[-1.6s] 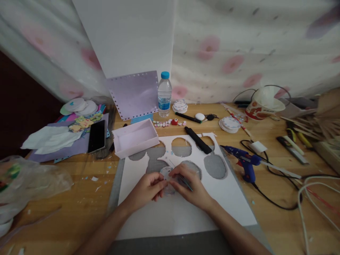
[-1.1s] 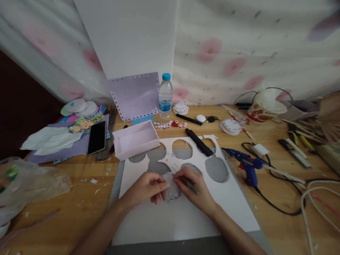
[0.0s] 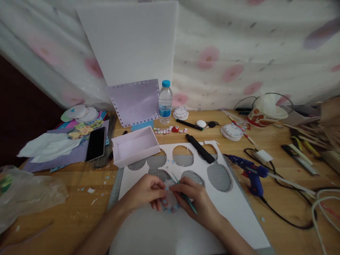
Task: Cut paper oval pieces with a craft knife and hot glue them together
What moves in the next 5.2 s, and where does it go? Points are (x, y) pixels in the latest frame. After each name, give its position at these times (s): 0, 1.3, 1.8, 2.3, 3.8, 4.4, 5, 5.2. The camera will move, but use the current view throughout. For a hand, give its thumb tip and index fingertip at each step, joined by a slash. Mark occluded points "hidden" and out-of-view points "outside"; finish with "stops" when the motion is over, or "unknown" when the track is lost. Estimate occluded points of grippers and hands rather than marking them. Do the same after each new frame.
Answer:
round layered paper piece with blue and pink trim: (170, 196) (166, 194) (163, 197) (165, 193) (169, 191) (171, 185) stops
teal tweezers: (184, 196) (203, 176) (196, 169) (185, 168) (182, 172) (195, 169) (190, 171) (189, 173)
left hand: (172, 193)/(166, 194) (163, 187)/(159, 191) (162, 189)/(158, 191) (162, 187)/(160, 190) (163, 189)/(165, 185) (167, 181)/(170, 177) (165, 167)/(168, 169) (165, 169)/(168, 169)
right hand: (178, 193)/(170, 191) (193, 168)/(190, 165) (187, 167)/(186, 165) (178, 166)/(183, 169) (177, 170)/(180, 173) (187, 167)/(195, 170) (183, 170)/(192, 173) (181, 172)/(189, 174)

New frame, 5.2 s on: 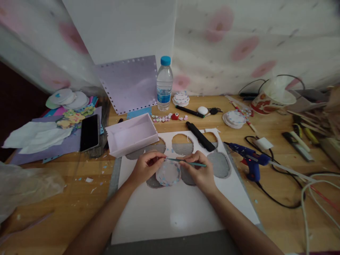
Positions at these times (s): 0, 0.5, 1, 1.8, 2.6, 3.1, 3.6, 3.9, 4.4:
teal tweezers: (189, 163) (187, 162) (187, 164) (171, 220) (134, 207) (153, 172) (154, 176) stops
blue hot glue gun: (250, 158) (250, 158) (250, 158) (250, 158) (233, 151) (223, 146) (198, 158) stops
left hand: (163, 159)/(167, 159) (164, 160)/(166, 160) (164, 160)/(167, 160) (166, 199)/(159, 219) (136, 183)/(136, 198) (159, 155)/(156, 167) (162, 160)/(157, 173) stops
right hand: (181, 162)/(189, 164) (181, 162)/(189, 163) (180, 163)/(188, 165) (172, 226)/(167, 236) unknown

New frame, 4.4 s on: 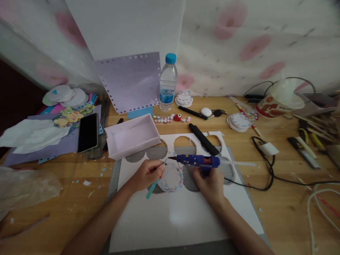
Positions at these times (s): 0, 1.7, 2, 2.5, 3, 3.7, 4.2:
teal tweezers: (155, 181) (152, 194) (175, 216) (204, 225) (222, 180) (208, 183) (207, 187)
blue hot glue gun: (200, 162) hidden (261, 170) stops
left hand: (163, 166)/(159, 179) (153, 170)/(156, 187) (173, 187)/(176, 206) (184, 191)/(175, 212) (178, 190)/(181, 173) (177, 188)/(177, 173) (177, 189)/(177, 174)

